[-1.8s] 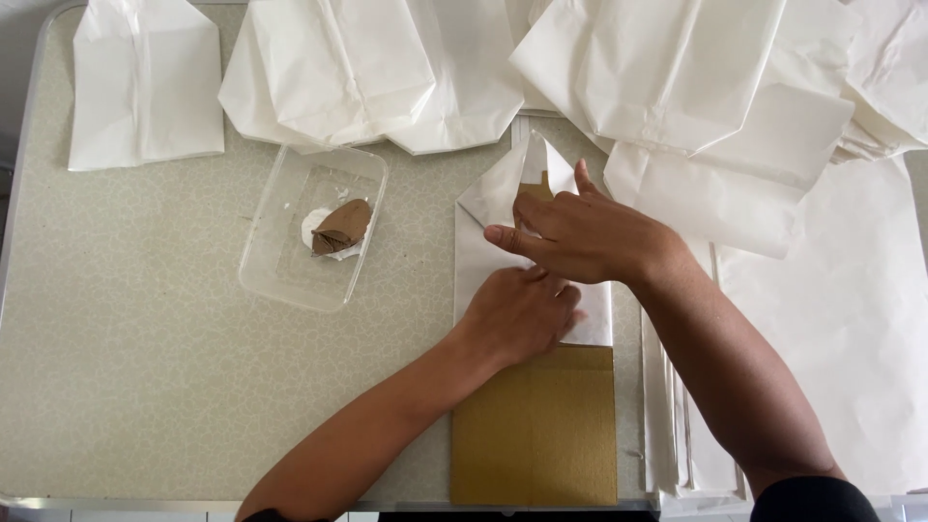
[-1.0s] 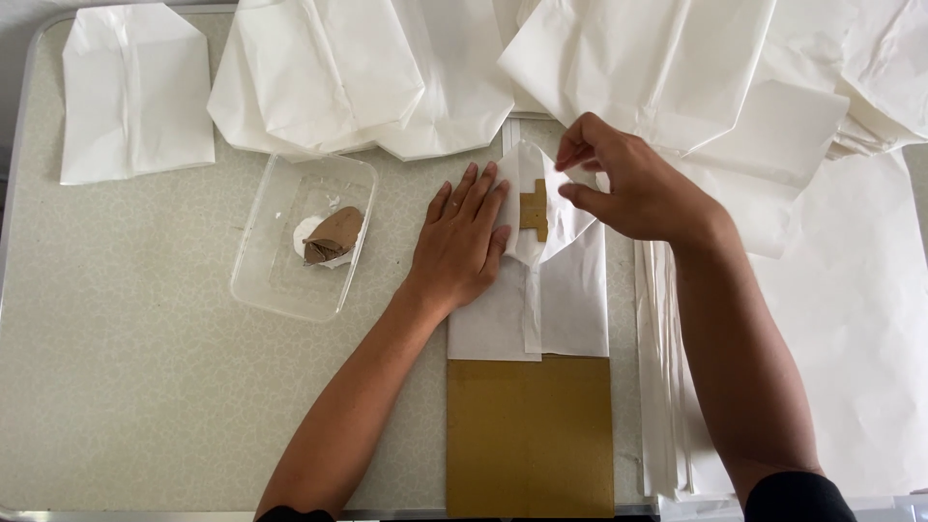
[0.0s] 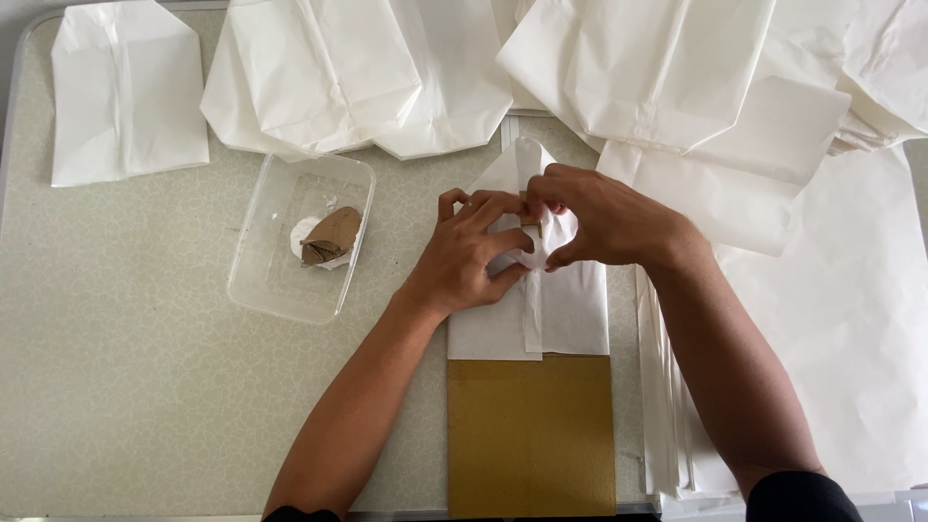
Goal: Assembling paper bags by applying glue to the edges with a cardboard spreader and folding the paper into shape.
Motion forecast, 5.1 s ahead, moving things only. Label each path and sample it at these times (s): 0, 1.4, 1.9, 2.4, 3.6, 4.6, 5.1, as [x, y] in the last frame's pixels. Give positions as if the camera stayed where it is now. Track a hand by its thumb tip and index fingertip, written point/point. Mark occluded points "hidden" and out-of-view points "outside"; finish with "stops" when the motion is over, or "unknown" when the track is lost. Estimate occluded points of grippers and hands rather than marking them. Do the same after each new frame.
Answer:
left hand: [523, 270]/[523, 256] [530, 224]/[527, 226] [537, 247]/[530, 229] [527, 222]/[527, 227] [514, 233]/[521, 207] [538, 250]/[544, 217] [538, 260]/[540, 215]
right hand: [550, 271]/[533, 221] [543, 257]/[537, 236] [545, 223]/[546, 219] [547, 226]/[541, 217] [551, 275]/[531, 240] [558, 203]/[566, 141] [535, 243]/[545, 160]

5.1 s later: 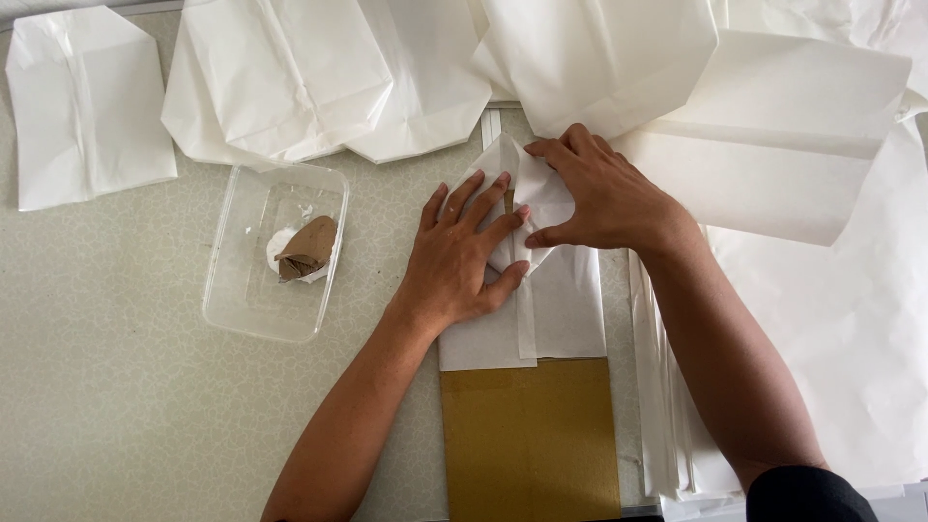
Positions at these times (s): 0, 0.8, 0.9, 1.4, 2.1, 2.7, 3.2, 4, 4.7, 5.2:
left hand: [525, 265]/[526, 216] [509, 265]/[530, 214] [510, 265]/[531, 215] [512, 270]/[527, 217] [511, 270]/[527, 220] [513, 274]/[531, 220] [514, 275]/[531, 220] [514, 275]/[529, 222] [512, 281]/[508, 195] [508, 281]/[511, 201]
right hand: [522, 246]/[530, 155] [512, 283]/[531, 156] [510, 284]/[531, 156] [518, 224]/[523, 147] [515, 199]/[513, 157] [507, 179]/[510, 135] [527, 175]/[509, 125] [522, 190]/[508, 143] [510, 284]/[519, 129] [513, 292]/[515, 135]

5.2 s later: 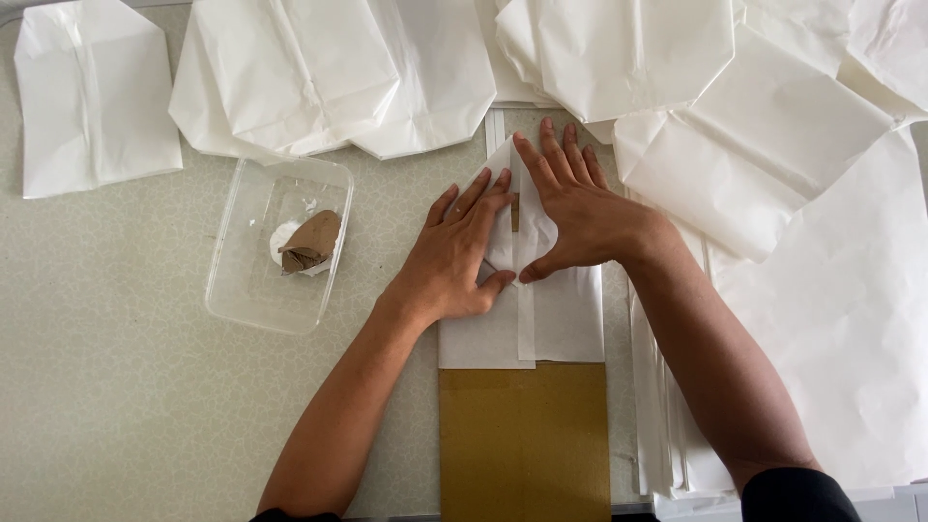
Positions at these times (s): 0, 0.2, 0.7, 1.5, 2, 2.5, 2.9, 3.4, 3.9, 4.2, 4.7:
brown cardboard glue spreader: [310, 241] [310, 241] [310, 241] [310, 241] [310, 241] [310, 241] [282, 251] [289, 259] [310, 234] [279, 213] [513, 214]
clear plastic glue container: [278, 244] [278, 244] [278, 244] [278, 244] [278, 244] [278, 244] [278, 244] [278, 244] [301, 240] [309, 233] [309, 233]
left hand: [508, 279]/[513, 199] [508, 278]/[513, 199] [513, 293]/[517, 214] [523, 284]/[505, 254] [516, 250]/[514, 222] [535, 248]/[513, 243] [524, 277]/[508, 253] [532, 250]/[513, 245] [533, 253]/[513, 245] [520, 256]/[504, 241] [505, 261]/[503, 200]
right hand: [513, 289]/[518, 135] [514, 294]/[515, 140] [514, 299]/[512, 141] [534, 291]/[518, 183] [348, 255]/[366, 243] [325, 250]/[323, 200] [285, 231]/[273, 231] [296, 237]/[276, 221] [287, 257]/[278, 246] [321, 230]/[294, 174] [546, 216]/[534, 205]

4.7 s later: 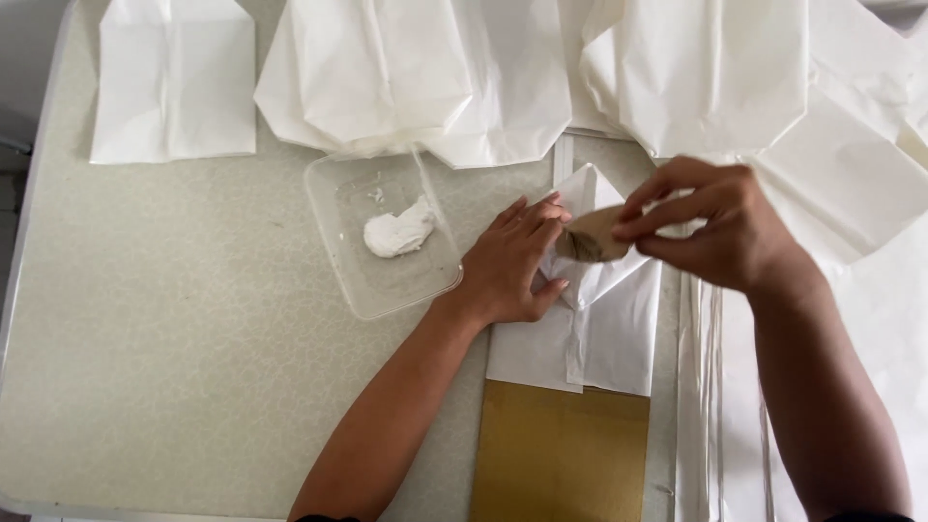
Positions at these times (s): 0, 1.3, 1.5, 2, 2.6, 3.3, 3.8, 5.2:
brown cardboard glue spreader: [593, 236] [615, 274] [619, 299] [411, 192] [391, 166] stops
left hand: [564, 281]/[570, 221] [550, 270]/[559, 259] [547, 265]/[558, 260] [537, 271]/[565, 210] [547, 281]/[553, 261] [542, 278]/[552, 255] [558, 286]/[556, 280] [568, 234]/[572, 202]
right hand: [626, 242]/[620, 230] [632, 272]/[637, 296] [630, 309]/[638, 312] [426, 200]/[422, 180] [485, 166]/[478, 142] [629, 278]/[627, 265] [603, 303]/[607, 287] [613, 210]/[613, 189]

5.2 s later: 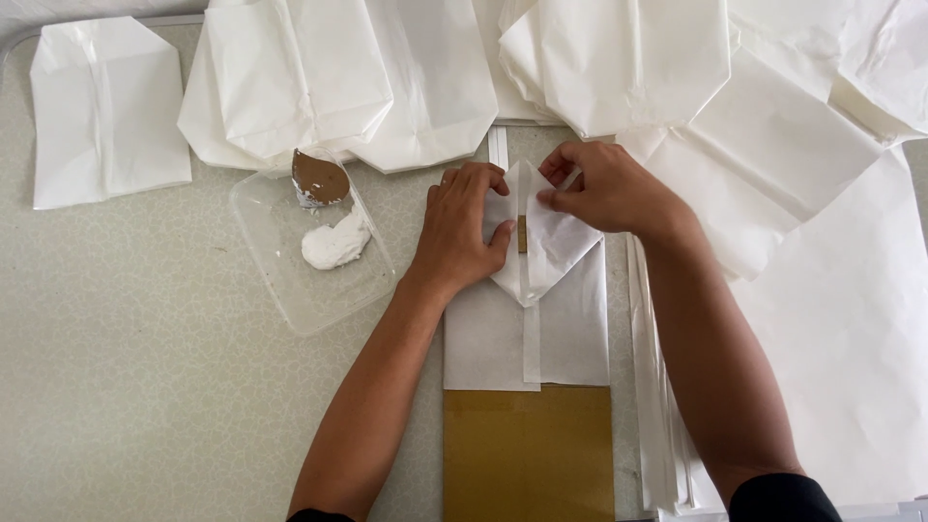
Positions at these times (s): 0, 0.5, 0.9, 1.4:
left hand: [506, 226]/[504, 195] [508, 233]/[515, 204] [511, 226]/[509, 179] [518, 209]/[514, 194]
right hand: [547, 198]/[548, 176] [540, 194]/[543, 186] [543, 208]/[547, 188] [658, 143]/[695, 182]

